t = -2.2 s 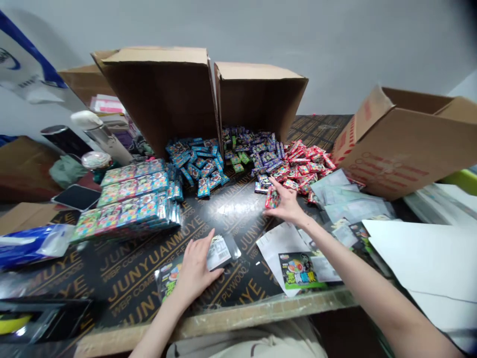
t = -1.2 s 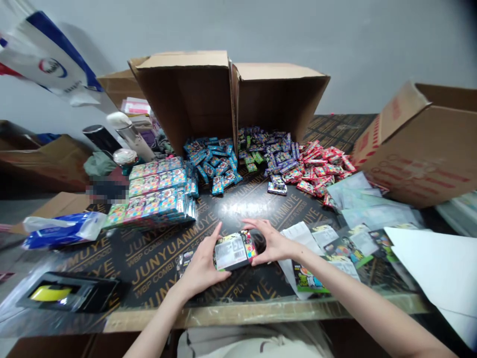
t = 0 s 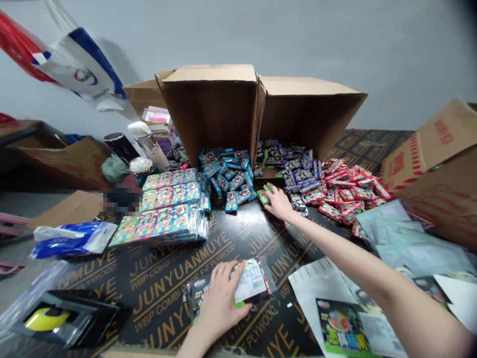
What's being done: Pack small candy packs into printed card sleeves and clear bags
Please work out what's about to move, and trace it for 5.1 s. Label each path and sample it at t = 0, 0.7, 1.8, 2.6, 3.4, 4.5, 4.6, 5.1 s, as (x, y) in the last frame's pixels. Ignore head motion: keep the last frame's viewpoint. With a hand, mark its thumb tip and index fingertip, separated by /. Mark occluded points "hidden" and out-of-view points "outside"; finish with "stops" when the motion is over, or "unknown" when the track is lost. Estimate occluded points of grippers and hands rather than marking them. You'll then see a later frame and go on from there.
printed card sleeve in clear bag: (230, 288) (227, 309) (237, 298) (231, 291) (227, 290) outside outside outside
green candy pack: (264, 196) (270, 295) (298, 268) (279, 261) (272, 278) (282, 283) hidden hidden
bunch of green candy packs: (268, 190) (282, 216) stops
left hand: (246, 307)/(246, 264) (273, 285)/(274, 282) (255, 315)/(244, 259) (240, 300)/(231, 261) (232, 303)/(231, 262) (269, 279)/(270, 272) (273, 285)/(271, 277) (281, 290)/(278, 289)
right hand: (267, 202)/(265, 192) (275, 326)/(267, 282) (293, 284)/(290, 250) (268, 291)/(256, 285) (276, 294)/(264, 250) (298, 279)/(293, 261) (297, 282)/(291, 274) (300, 290)/(293, 287)

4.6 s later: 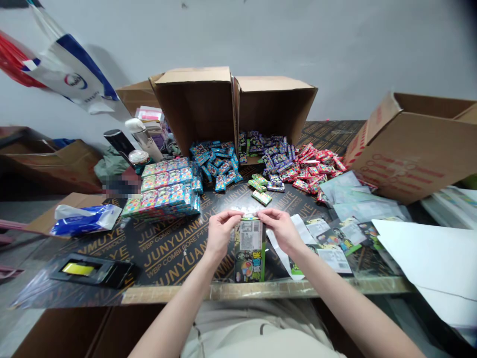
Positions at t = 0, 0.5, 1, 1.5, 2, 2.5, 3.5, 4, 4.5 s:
printed card sleeve in clear bag: (250, 247) (252, 246) (253, 246) (254, 244) (253, 245) (251, 245) (237, 231) (246, 240) (245, 240)
left hand: (243, 217)/(243, 215) (249, 219)/(247, 221) (246, 223)/(258, 222) (249, 221)/(258, 220) (247, 223)/(248, 224) (252, 222)/(247, 224) (243, 225)/(244, 209) (247, 228)/(247, 222) (249, 230)/(248, 225)
right hand: (260, 216)/(259, 215) (261, 218)/(258, 219) (276, 221)/(270, 208) (280, 223)/(278, 228) (269, 206)/(271, 210) (247, 214)/(252, 214) (275, 218)/(272, 214) (257, 222)/(257, 211) (256, 221)/(260, 215)

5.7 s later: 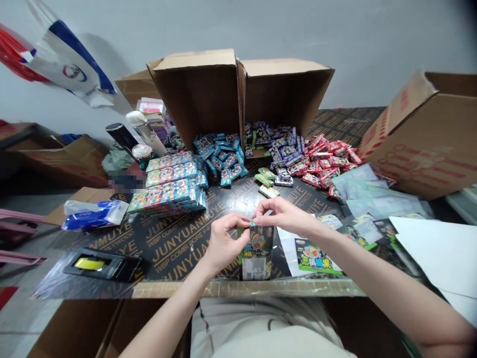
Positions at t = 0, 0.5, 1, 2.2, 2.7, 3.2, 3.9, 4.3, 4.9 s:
printed card sleeve in clear bag: (256, 251) (257, 250) (166, 235) (162, 229) stops
printed card sleeve in clear bag: (337, 230) (337, 230) (342, 229) (259, 243) (250, 265) (246, 264) (243, 242) (255, 232) (258, 246)
left hand: (251, 230)/(252, 232) (257, 230)/(252, 225) (188, 239)/(191, 224) (244, 224)/(268, 221) (253, 254)/(268, 249) (250, 246)/(255, 239) (238, 228)/(238, 231) (245, 232)/(245, 224) (240, 215)/(249, 219)
right hand: (253, 223)/(260, 225) (251, 218)/(256, 212) (331, 217)/(325, 204) (263, 216)/(269, 209) (254, 237)/(265, 228) (259, 234)/(258, 205) (253, 251)/(248, 245) (262, 236)/(255, 220) (273, 205)/(267, 202)

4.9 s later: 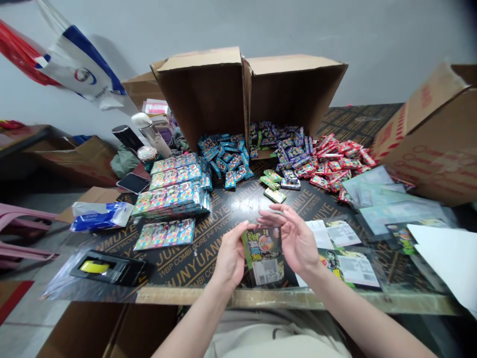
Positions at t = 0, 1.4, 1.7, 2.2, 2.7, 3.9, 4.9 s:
printed card sleeve in clear bag: (165, 234) (165, 234) (165, 234) (163, 233) (178, 228) stops
printed card sleeve in clear bag: (264, 256) (273, 261) (257, 252) (240, 235) (240, 235) (247, 232) (250, 233)
blue candy pack: hidden (231, 179) (231, 179) (231, 179) (224, 211) (277, 223) (281, 225)
left hand: (246, 222)/(255, 226) (270, 246)/(275, 247) (244, 233)/(244, 234) (182, 243)/(181, 241) (214, 227)/(208, 215) (252, 244)/(245, 207) (256, 249)/(242, 206)
right hand: (281, 213)/(274, 209) (290, 243)/(280, 235) (281, 247)/(279, 220) (235, 198)/(232, 177) (230, 219)/(214, 198) (282, 239)/(274, 206) (288, 242)/(278, 216)

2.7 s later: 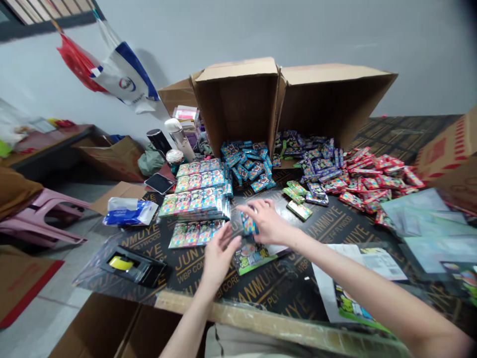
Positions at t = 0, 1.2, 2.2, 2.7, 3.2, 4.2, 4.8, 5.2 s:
printed card sleeve in clear bag: (262, 251) (271, 248) (274, 251) (272, 247) (264, 265) (261, 263) (266, 253) (263, 259)
blue candy pack: (249, 223) (309, 245) (316, 248) hidden hidden hidden hidden hidden
purple candy pack: hidden (329, 196) (329, 196) (329, 196) (331, 190) (314, 241) (306, 247) hidden
left hand: (239, 240)/(233, 225) (277, 262)/(272, 222) (282, 270)/(268, 219) (280, 262)/(270, 219) (275, 283)/(277, 244) (278, 283)/(278, 241) (276, 267)/(270, 226) (274, 270)/(277, 238)
right hand: (255, 232)/(239, 208) (313, 263)/(306, 225) (322, 269)/(311, 236) (313, 240)/(307, 214) (328, 188)/(323, 187) (312, 259)/(316, 227) (313, 266)/(316, 226) (343, 205)/(344, 191)

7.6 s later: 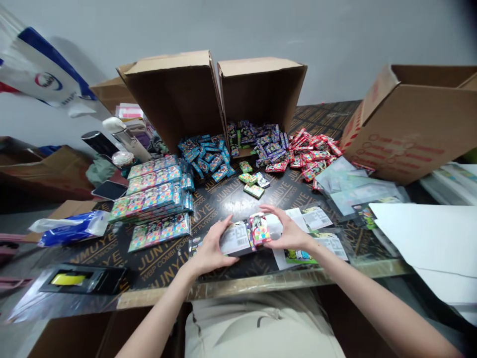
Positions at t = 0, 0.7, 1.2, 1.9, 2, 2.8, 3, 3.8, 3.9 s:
printed card sleeve in clear bag: (226, 242) (221, 238) (218, 240) (219, 242) (219, 242) (215, 246) (216, 246) (219, 250) (219, 250)
purple candy pack: hidden (245, 227) (236, 230) (240, 232) (239, 232) (236, 234) (236, 234) hidden hidden
red candy pack: (259, 230) (246, 219) stops
left hand: (233, 256)/(230, 216) (230, 248)/(226, 219) (226, 251)/(223, 220) (228, 254)/(227, 222) (227, 254)/(226, 222) (225, 257)/(224, 226) (225, 258)/(223, 228) (228, 264)/(227, 230) (228, 264)/(227, 230)
right hand: (268, 241)/(264, 206) (247, 237)/(242, 237) (242, 240)/(238, 236) (247, 242)/(247, 240) (246, 243)/(245, 242) (247, 247)/(241, 251) (246, 246)/(241, 248) (247, 252)/(245, 253) (246, 252)/(244, 253)

